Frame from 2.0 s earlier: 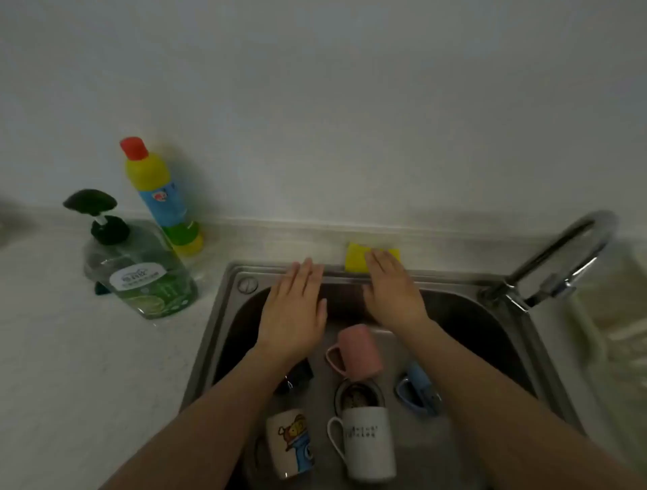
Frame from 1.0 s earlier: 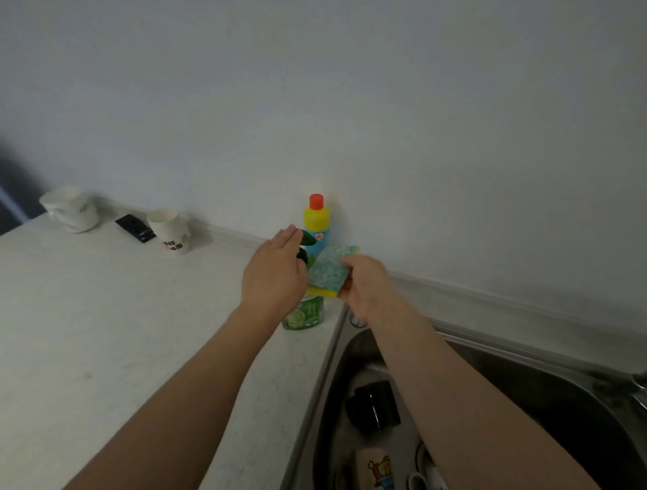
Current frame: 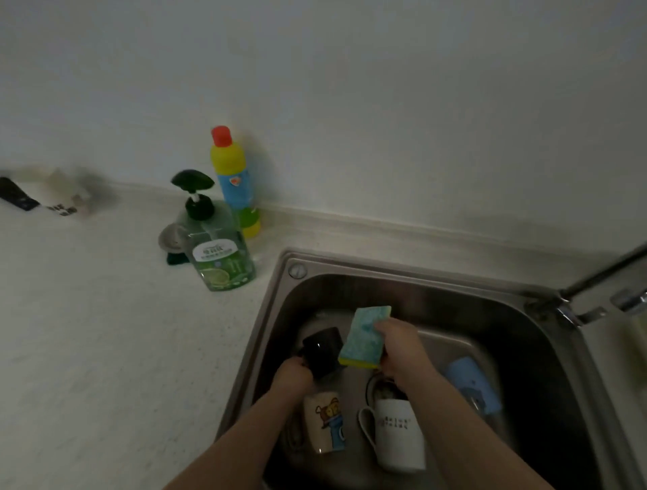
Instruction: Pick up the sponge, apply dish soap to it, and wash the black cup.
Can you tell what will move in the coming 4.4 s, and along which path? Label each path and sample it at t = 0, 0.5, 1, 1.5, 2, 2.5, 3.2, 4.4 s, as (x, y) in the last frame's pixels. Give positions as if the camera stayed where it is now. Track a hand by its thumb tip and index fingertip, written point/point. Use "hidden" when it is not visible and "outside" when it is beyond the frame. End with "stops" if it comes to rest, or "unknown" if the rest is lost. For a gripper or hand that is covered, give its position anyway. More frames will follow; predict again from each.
yellow and green sponge: (365, 336) (387, 365) (419, 328) (433, 363) (440, 390) hidden hidden (501, 419)
black cup: (322, 351) (333, 349) (369, 345) (406, 376) (400, 400) (468, 394) (491, 412) (485, 399)
left hand: (305, 370)/(308, 369) (315, 349)/(315, 358) (355, 337)/(353, 350) (407, 373)/(399, 380) (393, 393)/(389, 407) (447, 393)/(445, 410) (479, 407)/(478, 420) (467, 409)/(462, 425)
right hand: (366, 324)/(370, 325) (393, 357)/(392, 353) (422, 317)/(415, 307) (444, 408)/(419, 375) (457, 438)/(421, 389) (476, 438)/(446, 410) (511, 447)/(481, 423) (504, 422)/(476, 395)

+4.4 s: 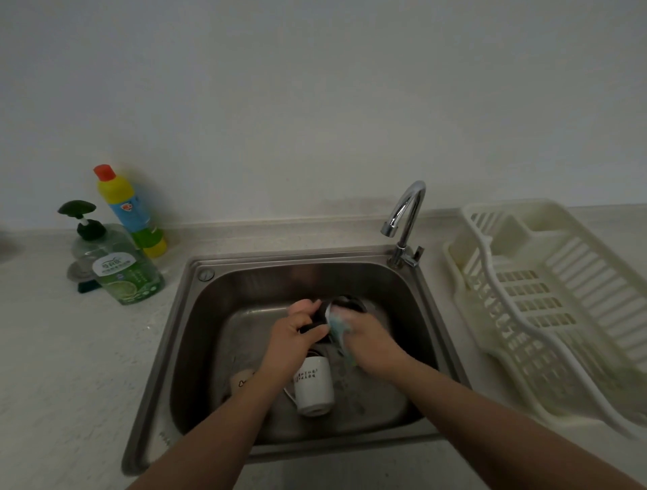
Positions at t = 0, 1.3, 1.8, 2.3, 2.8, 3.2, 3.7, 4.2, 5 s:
yellow and green sponge: (341, 328) (345, 332) (346, 337) (348, 322) (362, 325) (351, 339) (355, 328) (353, 322) (348, 321)
black cup: (334, 320) (337, 322) (333, 327) (329, 332) (336, 337) (336, 332) (332, 339) (324, 339) (319, 333)
left hand: (323, 331)/(315, 339) (326, 330)/(317, 339) (327, 331)/(317, 341) (319, 331)/(309, 342) (327, 337)/(315, 344) (330, 336)/(321, 346) (321, 337)/(314, 342) (312, 340)/(307, 342) (312, 333)/(305, 339)
right hand: (342, 329)/(325, 319) (340, 331)/(326, 307) (341, 330)/(330, 312) (358, 348)/(335, 330) (371, 352)/(352, 341) (349, 329)/(336, 316) (357, 350)/(341, 340) (359, 351)/(343, 339) (349, 349)/(331, 332)

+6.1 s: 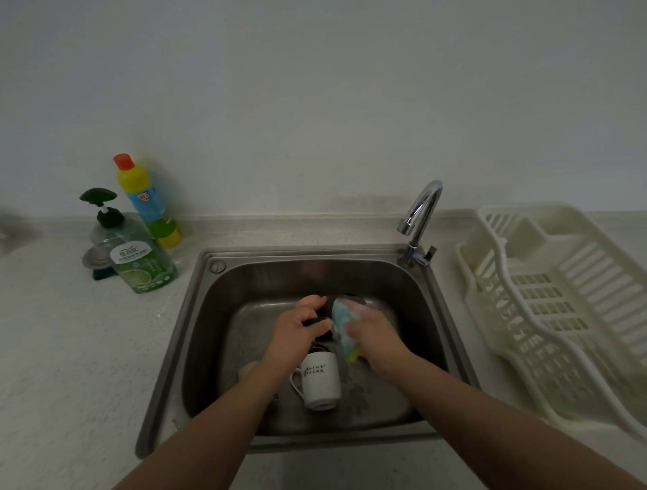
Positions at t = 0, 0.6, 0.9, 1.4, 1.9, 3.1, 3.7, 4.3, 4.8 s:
yellow and green sponge: (346, 329) (351, 323) (359, 316) (359, 319) (353, 338) (348, 335) (359, 319) (346, 316) (342, 335)
black cup: (332, 319) (333, 319) (333, 329) (346, 332) (339, 323) (340, 327) (330, 306) (334, 321) (333, 306)
left hand: (328, 328)/(321, 334) (332, 320)/(323, 328) (330, 315)/(331, 316) (329, 310)/(326, 323) (321, 305)/(320, 315) (323, 304)/(325, 309) (302, 290)/(315, 307) (319, 295)/(322, 312) (306, 293)/(318, 306)
right hand: (342, 325)/(328, 303) (348, 315)/(336, 302) (380, 340)/(360, 326) (380, 357)/(354, 323) (376, 368)/(345, 343) (371, 356)/(342, 341) (378, 340)/(355, 314) (363, 350)/(341, 319) (363, 357)/(338, 332)

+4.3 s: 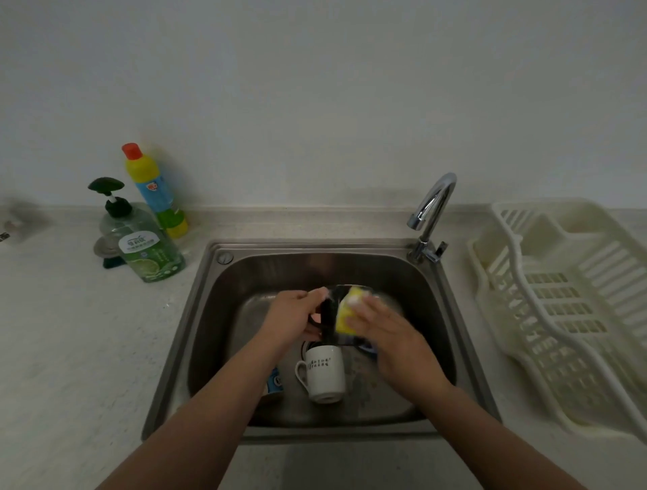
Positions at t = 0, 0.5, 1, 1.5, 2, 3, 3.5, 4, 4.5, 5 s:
yellow and green sponge: (352, 311) (347, 330) (348, 302) (344, 309) (345, 322) (338, 302) (340, 299) (360, 295) (366, 325) (341, 325)
black cup: (340, 315) (339, 300) (343, 318) (339, 326) (336, 314) (342, 313) (339, 321) (338, 316) (332, 303) (340, 317)
left hand: (325, 289)/(327, 306) (312, 286)/(323, 300) (322, 295)/(327, 306) (320, 298)/(321, 307) (312, 296)/(321, 313) (321, 288)/(327, 303) (320, 294)/(324, 306) (312, 298)/(324, 309) (305, 290)/(314, 308) (324, 297)/(325, 310)
right hand: (369, 345)/(346, 314) (368, 353)/(343, 327) (372, 330)/(345, 300) (370, 341)/(343, 311) (372, 344)/(342, 315) (363, 338)/(334, 300) (361, 328)/(338, 303) (379, 327)/(363, 287) (382, 349)/(365, 310) (362, 352)/(333, 329)

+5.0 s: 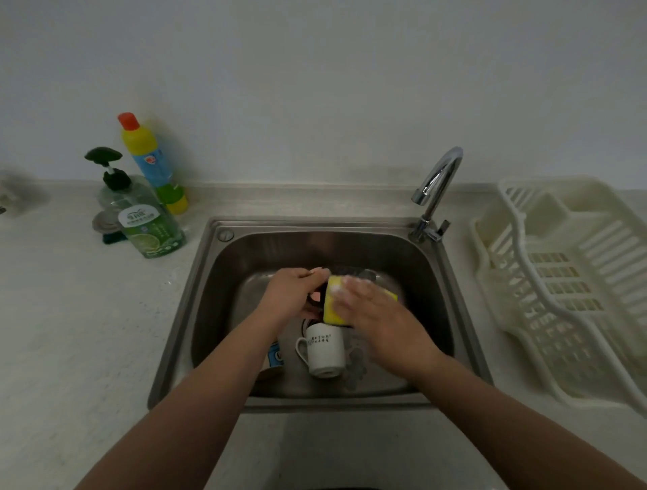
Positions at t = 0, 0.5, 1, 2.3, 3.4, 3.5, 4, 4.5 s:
yellow and green sponge: (344, 300) (353, 274) (366, 292) (352, 300) (344, 276) (342, 307) (357, 269) (363, 287)
black cup: (342, 293) (339, 292) (336, 286) (338, 281) (345, 295) (344, 286) (342, 290) (334, 277)
left hand: (327, 272)/(327, 286) (317, 270)/(320, 284) (312, 271)/(319, 285) (314, 267)/(320, 280) (329, 267)/(324, 285) (326, 268)/(322, 284) (320, 270)/(323, 280) (308, 262)/(311, 281)
right hand: (363, 326)/(335, 303) (377, 312)/(357, 267) (382, 318)/(368, 278) (375, 340)/(354, 293) (370, 319)/(345, 278) (363, 341)/(333, 311) (379, 311)/(359, 263) (378, 313)/(364, 272)

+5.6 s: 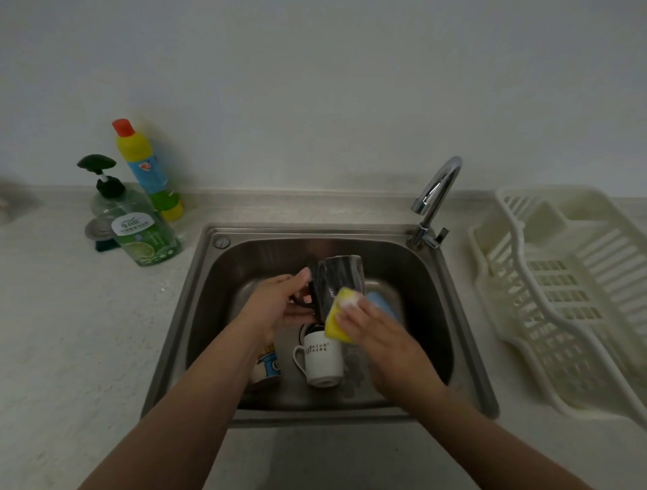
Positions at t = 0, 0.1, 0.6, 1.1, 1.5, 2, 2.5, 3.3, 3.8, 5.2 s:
yellow and green sponge: (344, 315) (352, 302) (399, 313) (396, 329) (396, 307) (356, 307) (353, 316) (362, 283) (371, 278) (354, 298)
black cup: (338, 285) (338, 290) (351, 305) (379, 292) (359, 298) (348, 305) (345, 295) (347, 292) (342, 291) (339, 295)
left hand: (311, 272)/(314, 286) (312, 275)/(313, 293) (332, 283)/(322, 297) (335, 281)/(341, 298) (331, 288)/(335, 297) (338, 294)/(332, 305) (322, 294)/(330, 298) (320, 287)/(327, 286) (312, 282)/(324, 289) (314, 286)/(322, 293)
right hand: (364, 358)/(338, 311) (372, 333)/(353, 288) (395, 294)/(383, 287) (399, 292)/(402, 304) (392, 325)/(392, 287) (376, 341)/(353, 309) (362, 337)/(336, 321) (379, 315)/(368, 274) (385, 309)/(374, 269) (373, 322)/(352, 294)

